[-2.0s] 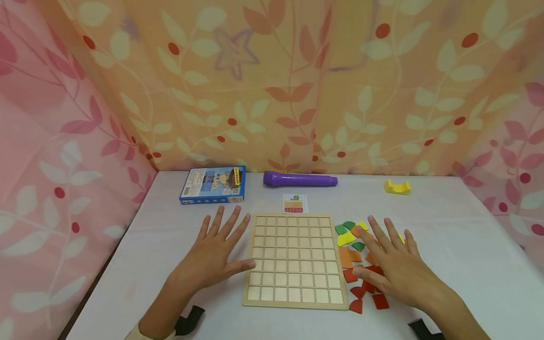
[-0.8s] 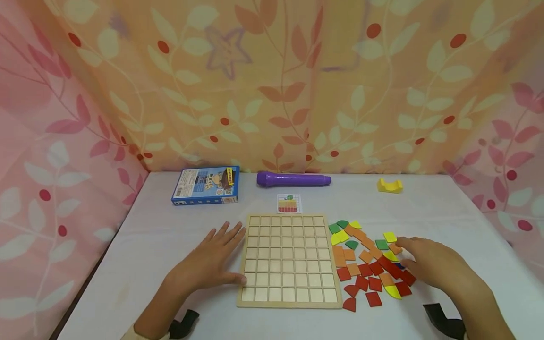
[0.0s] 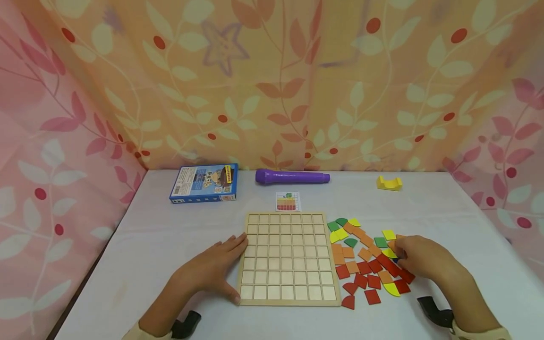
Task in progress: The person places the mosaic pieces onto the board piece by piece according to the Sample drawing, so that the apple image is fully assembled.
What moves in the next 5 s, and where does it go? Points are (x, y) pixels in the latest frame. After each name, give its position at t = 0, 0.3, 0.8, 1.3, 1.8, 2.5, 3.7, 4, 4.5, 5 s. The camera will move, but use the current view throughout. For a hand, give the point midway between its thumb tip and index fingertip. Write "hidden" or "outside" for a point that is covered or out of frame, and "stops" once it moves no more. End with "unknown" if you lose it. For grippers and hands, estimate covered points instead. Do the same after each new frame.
dark blue half-circle tile: (396, 260) (397, 254) (367, 247) (325, 237) (286, 230) (272, 227) stops
right hand: (398, 265) (398, 262) (367, 257) (328, 242) (290, 232) (274, 229) (289, 225) (324, 222) (341, 224) (335, 212)

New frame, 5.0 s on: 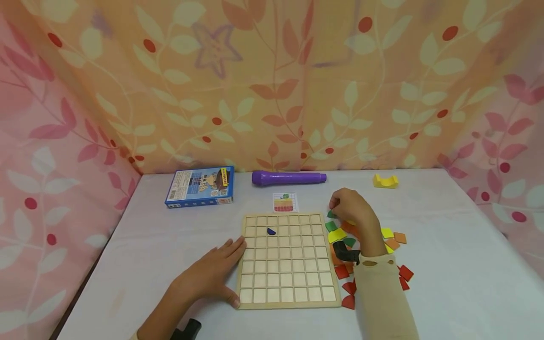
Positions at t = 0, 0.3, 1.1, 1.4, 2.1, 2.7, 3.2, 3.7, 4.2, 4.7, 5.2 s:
green quarter-circle tile: (332, 214) (315, 211) (282, 220) stops
green square tile: (331, 227) (331, 227) (331, 227) (331, 227) (331, 227) (329, 226) (331, 227) (311, 216) (295, 218) stops
right hand: (332, 212) (315, 208) (281, 217) (282, 219) (315, 221) (333, 228) (333, 225) (315, 213) (298, 215) (295, 220) (292, 223)

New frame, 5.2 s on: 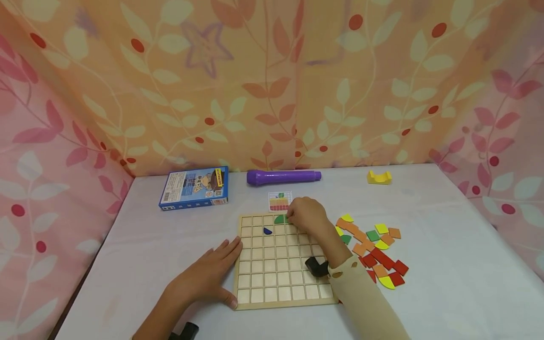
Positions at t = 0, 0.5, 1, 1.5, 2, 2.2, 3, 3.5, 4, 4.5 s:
green quarter-circle tile: (346, 239) (346, 239) (346, 238) (346, 238) (349, 234) (347, 233) (306, 228) (288, 228) stops
right hand: (288, 222) (318, 235) (345, 245) (345, 244) (343, 241) (340, 241) (304, 229) (290, 228) (290, 234) (338, 230)

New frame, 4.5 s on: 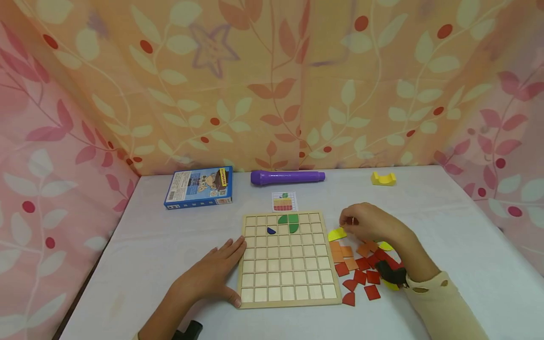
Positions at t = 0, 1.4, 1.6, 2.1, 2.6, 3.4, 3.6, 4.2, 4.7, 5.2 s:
green square tile: hidden (374, 236) (362, 232) (321, 226) (289, 224) (282, 229) stops
right hand: (342, 231) (374, 239) (364, 236) (323, 227) (291, 224) (282, 231) (283, 233) (299, 234) (352, 218) (356, 209)

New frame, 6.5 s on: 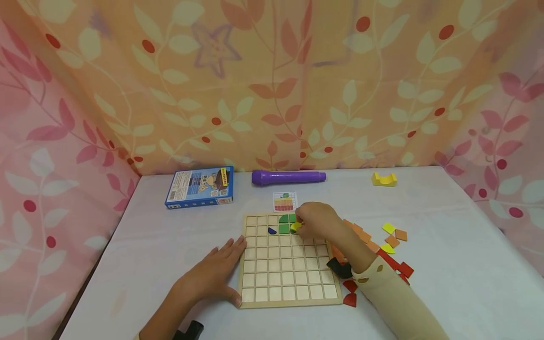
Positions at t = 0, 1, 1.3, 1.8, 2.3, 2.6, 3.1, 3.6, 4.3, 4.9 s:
yellow mosaic tile: (296, 227) (249, 241) stops
yellow mosaic tile: (341, 233) (341, 233) (341, 233) (340, 233) (339, 233) (340, 232) (339, 230) (302, 237) (258, 239) (262, 241)
right hand: (301, 230) (254, 244) (258, 250) (321, 256) (339, 238) (340, 237) (339, 238) (305, 242) (260, 242) (281, 244)

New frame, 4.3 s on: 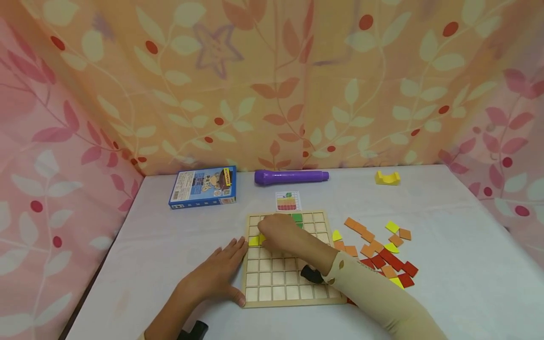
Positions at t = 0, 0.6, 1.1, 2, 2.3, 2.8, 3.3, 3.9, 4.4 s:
yellow mosaic tile: (337, 235) (337, 235) (337, 235) hidden hidden (305, 236) (275, 239) stops
right hand: (263, 242) (284, 244) (339, 237) (344, 235) (340, 234) (306, 239) (277, 242) (277, 244) (313, 233)

